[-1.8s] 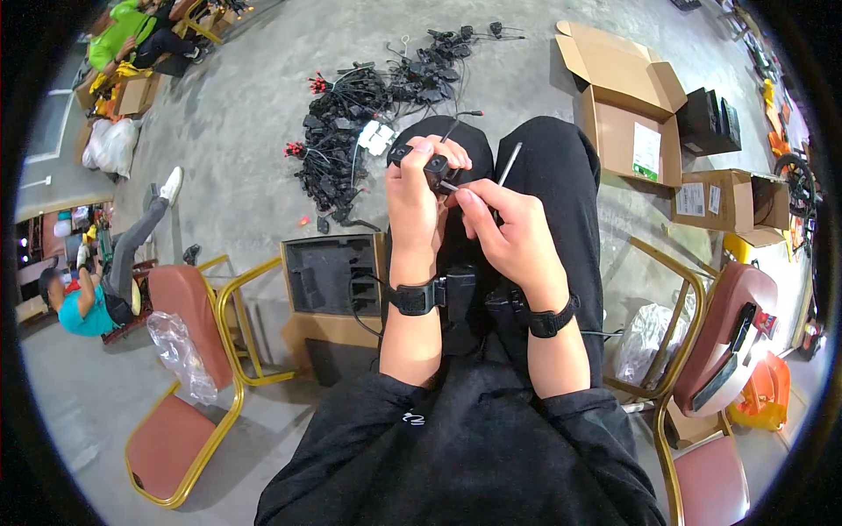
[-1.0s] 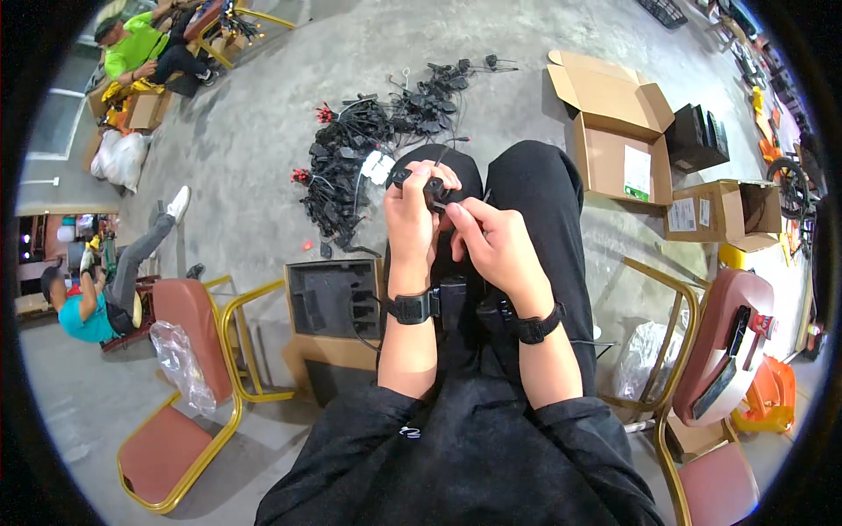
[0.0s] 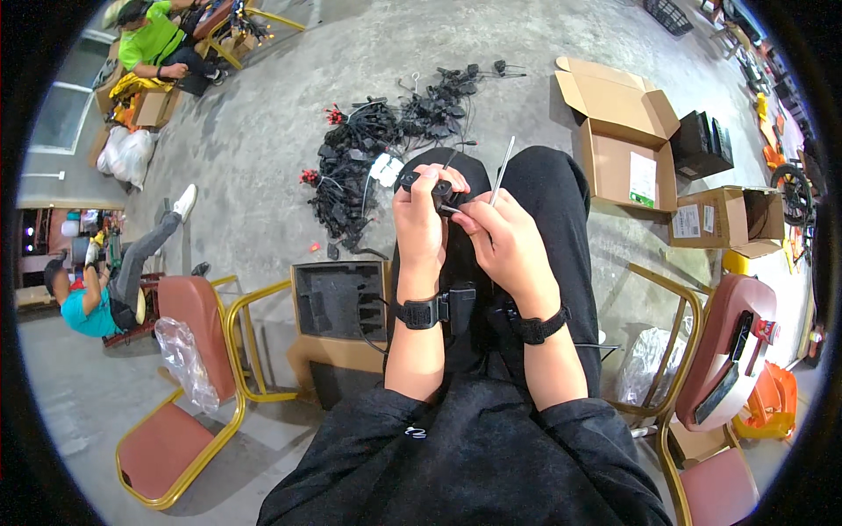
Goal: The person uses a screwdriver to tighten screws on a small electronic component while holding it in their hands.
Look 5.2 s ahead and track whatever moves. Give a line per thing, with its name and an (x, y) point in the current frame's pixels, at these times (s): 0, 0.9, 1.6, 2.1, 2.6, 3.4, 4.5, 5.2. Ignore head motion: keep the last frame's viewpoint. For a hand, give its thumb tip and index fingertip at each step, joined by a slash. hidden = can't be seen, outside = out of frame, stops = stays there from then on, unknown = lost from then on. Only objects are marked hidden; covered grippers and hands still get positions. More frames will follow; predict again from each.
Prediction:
silver L-shaped hex key screwdriver: (496, 191) (493, 191) (498, 194) (499, 196) (498, 200) (503, 207) (501, 215) (502, 216)
right hand: (460, 219)/(467, 216) (459, 216)/(464, 214) (460, 218)/(468, 217) (461, 216)/(469, 220) (459, 223)/(462, 228) (456, 222)/(473, 233) (451, 228)/(468, 234) (451, 225)/(468, 240)

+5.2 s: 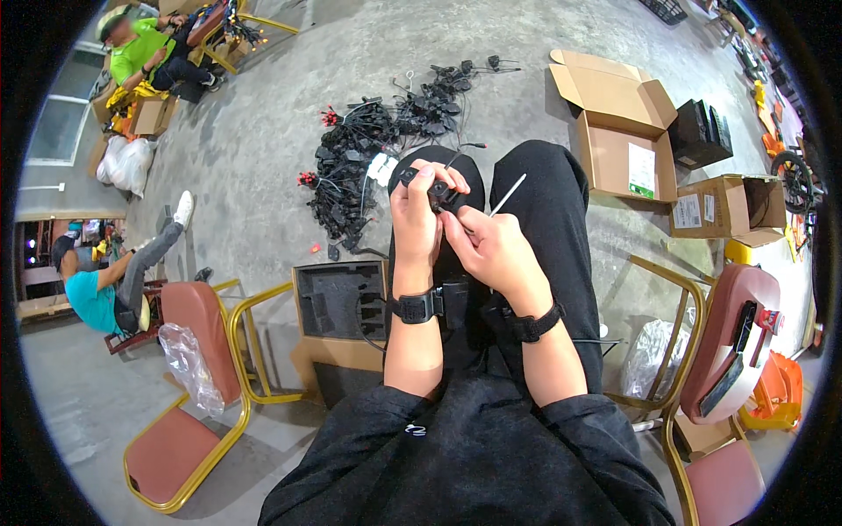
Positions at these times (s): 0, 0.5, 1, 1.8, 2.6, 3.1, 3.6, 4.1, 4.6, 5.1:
right hand: (444, 223)/(462, 237) (443, 224)/(461, 232) (444, 224)/(464, 231) (452, 214)/(454, 230) (450, 218)/(456, 215) (449, 218)/(455, 216) (451, 216)/(450, 223) stops

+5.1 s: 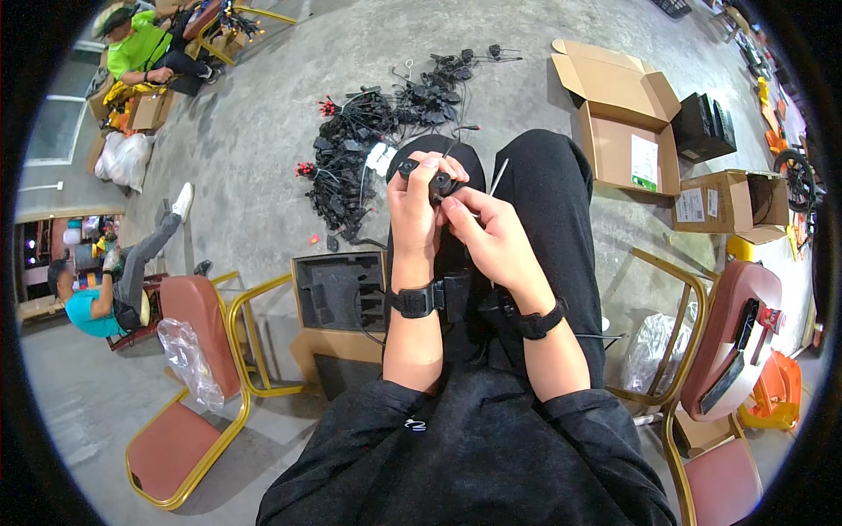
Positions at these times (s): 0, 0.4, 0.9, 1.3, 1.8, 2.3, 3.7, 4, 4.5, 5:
black electronic component with red-tipped cable: (439, 181) (440, 182) (445, 181) (438, 183) (441, 185) (435, 183) (439, 165) (446, 163) (428, 178) (419, 182)
left hand: (432, 159)/(443, 173) (432, 159)/(442, 173) (436, 159)/(446, 173) (431, 161)/(444, 174) (432, 169)/(446, 179) (415, 171)/(439, 162) (410, 151)/(451, 128) (430, 161)/(448, 128) (395, 163)/(430, 140) (391, 176)/(406, 148)
right hand: (447, 208)/(446, 214) (446, 206)/(450, 211) (449, 210)/(457, 207) (451, 204)/(446, 219) (446, 208)/(452, 207) (446, 204)/(442, 223) (451, 201)/(451, 199) (453, 201)/(451, 192) (443, 205)/(448, 200) (447, 209)/(444, 213)

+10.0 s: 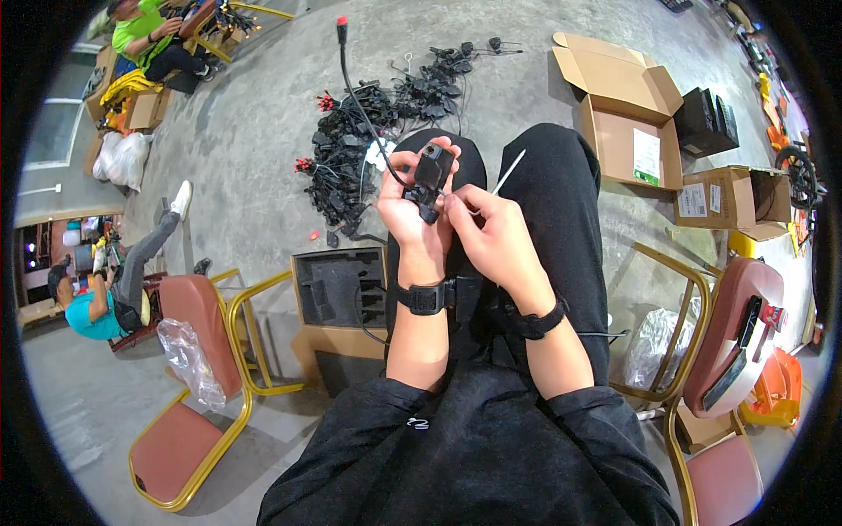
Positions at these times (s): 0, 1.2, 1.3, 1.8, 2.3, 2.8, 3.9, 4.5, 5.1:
black electronic component with red-tipped cable: (430, 176) (395, 217) (404, 215) (437, 208) (462, 197) (468, 195) (449, 185) (450, 182) (457, 181)
silver L-shaped hex key screwdriver: (497, 188) (476, 219) (483, 219) (513, 230) (526, 227) (533, 209) (510, 196) stops
left hand: (401, 163)/(412, 157) (364, 196)/(370, 199) (376, 190)/(383, 191) (416, 203)/(420, 190) (437, 181)/(450, 177) (444, 186)/(459, 172) (425, 178)/(433, 172) (426, 176)/(432, 167) (431, 169)/(445, 157)
right hand: (450, 206)/(455, 211) (420, 250)/(424, 246) (429, 244)/(433, 245) (455, 244)/(460, 238) (472, 239)/(480, 237) (484, 226)/(487, 221) (467, 212)/(472, 213) (466, 212)/(467, 215) (469, 211)/(474, 212)

